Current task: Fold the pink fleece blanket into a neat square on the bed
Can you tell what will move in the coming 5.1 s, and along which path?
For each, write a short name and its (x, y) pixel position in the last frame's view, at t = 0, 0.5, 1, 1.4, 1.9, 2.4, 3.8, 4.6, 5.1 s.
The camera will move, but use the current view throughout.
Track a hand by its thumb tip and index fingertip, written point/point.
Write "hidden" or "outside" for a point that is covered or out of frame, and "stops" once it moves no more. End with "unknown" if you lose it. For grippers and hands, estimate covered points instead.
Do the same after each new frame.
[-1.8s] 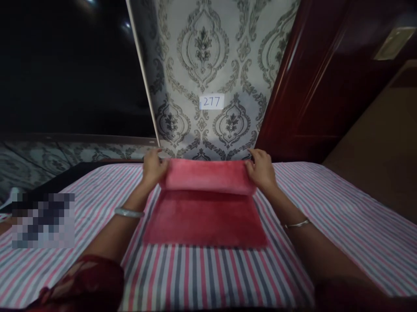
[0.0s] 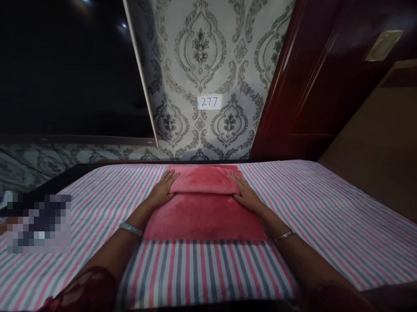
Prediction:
pink fleece blanket: (205, 204) (206, 202) (210, 205) (212, 206) (212, 208) (211, 206) (211, 207) (210, 204) (209, 203)
left hand: (177, 192)/(179, 173) (157, 217)/(153, 223) (155, 220)/(150, 217) (162, 208)/(158, 216) (160, 216)/(164, 224) (151, 218)/(156, 214) (157, 207)/(156, 207) (158, 223)/(164, 218) (148, 225)/(154, 217)
right hand: (233, 194)/(229, 175) (259, 215)/(259, 223) (258, 222)/(257, 225) (248, 215)/(247, 216) (250, 215)/(249, 217) (250, 216)/(250, 218) (257, 210)/(253, 212) (250, 222)/(246, 221) (256, 225)/(251, 221)

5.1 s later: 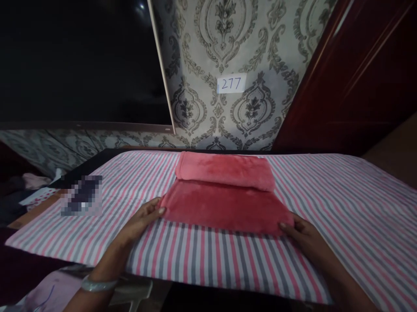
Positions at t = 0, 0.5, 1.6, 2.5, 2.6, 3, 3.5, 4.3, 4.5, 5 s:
left hand: (166, 208)/(171, 202) (171, 206)/(168, 210) (180, 211)/(176, 201) (191, 165)/(189, 155) (197, 160)/(195, 151) (190, 165)/(188, 156) (167, 205)/(164, 191) (170, 197)/(168, 204) (173, 190)/(171, 192) (169, 193)/(171, 190)
right hand: (278, 221)/(271, 217) (277, 221)/(273, 218) (274, 224)/(267, 215) (265, 172)/(264, 160) (256, 166)/(256, 154) (266, 172)/(268, 167) (294, 225)/(283, 211) (278, 217)/(280, 224) (277, 218)/(278, 224) (276, 218)/(278, 221)

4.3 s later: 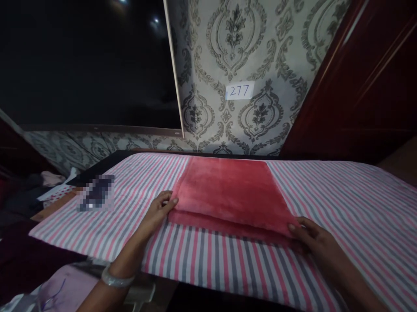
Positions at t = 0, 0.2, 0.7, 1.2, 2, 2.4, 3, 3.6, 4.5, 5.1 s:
left hand: (179, 197)/(177, 203) (183, 190)/(180, 191) (179, 192)/(180, 190) (182, 189)/(182, 194) (181, 188)/(175, 189) (214, 196)/(209, 179) (214, 198)/(204, 178) (213, 162)/(208, 152) (202, 163)/(196, 160) (231, 176)/(228, 164)
right hand: (287, 221)/(289, 229) (285, 222)/(287, 229) (285, 222)/(287, 226) (284, 219)/(293, 230) (292, 211)/(291, 213) (243, 199)/(247, 183) (245, 201)/(248, 185) (242, 163)/(244, 155) (246, 168)/(246, 164) (242, 175)/(242, 166)

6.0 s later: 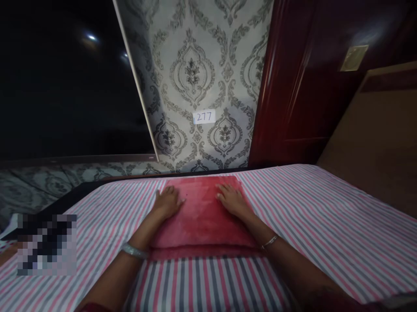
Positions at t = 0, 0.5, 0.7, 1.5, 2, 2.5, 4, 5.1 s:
pink fleece blanket: (203, 218) (203, 218) (203, 218) (203, 218) (203, 218) (203, 218) (205, 214) (207, 233)
left hand: (185, 199)/(182, 190) (216, 199)/(214, 188) (216, 198)/(214, 187) (194, 183)/(192, 180) (181, 191)/(178, 183) (211, 222)/(208, 204) (155, 247)/(163, 227) (175, 178)/(171, 176)
right hand: (219, 193)/(218, 185) (221, 201)/(220, 190) (221, 198)/(220, 189) (213, 185)/(215, 179) (214, 184)/(216, 179) (217, 213)/(216, 199) (265, 247)/(249, 221) (235, 181)/(236, 182)

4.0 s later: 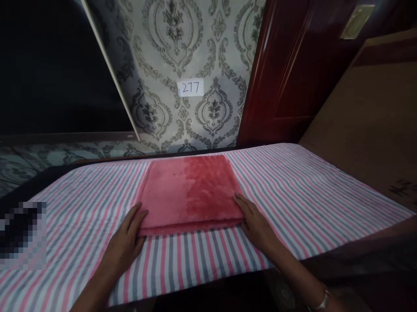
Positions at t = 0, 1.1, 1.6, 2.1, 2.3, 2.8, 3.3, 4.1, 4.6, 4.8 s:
pink fleece blanket: (190, 194) (193, 212) (196, 208) stops
left hand: (139, 230)/(146, 210) (156, 159)/(152, 157) (184, 173)/(178, 163) (172, 181)/(166, 171) (166, 180)/(162, 173) (187, 217)/(181, 194) (156, 219)/(155, 201) (183, 254)/(173, 221) (140, 265)/(140, 232) (157, 230)/(154, 200)
right hand: (247, 219)/(233, 197) (222, 161)/(222, 162) (207, 163)/(207, 156) (201, 174)/(201, 166) (201, 174)/(201, 166) (210, 199)/(208, 184) (213, 203)/(211, 187) (212, 235)/(206, 211) (223, 232)/(215, 210) (227, 203)/(222, 184)

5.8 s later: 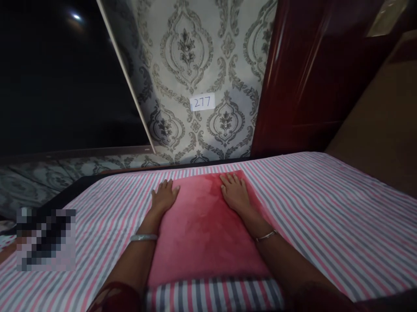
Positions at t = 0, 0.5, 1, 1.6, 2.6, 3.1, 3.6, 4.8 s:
left hand: (180, 185)/(173, 179) (212, 177)/(208, 167) (208, 182)/(201, 175) (182, 179)/(179, 182) (183, 180)/(179, 182) (183, 179)/(180, 182) (194, 190)/(190, 178) (196, 209)/(193, 194)
right hand: (223, 185)/(221, 176) (238, 166)/(232, 157) (233, 178)/(230, 173) (219, 178)/(221, 168) (211, 203)/(212, 184) (244, 219)/(246, 201) (205, 247)/(207, 215) (285, 245)/(289, 250)

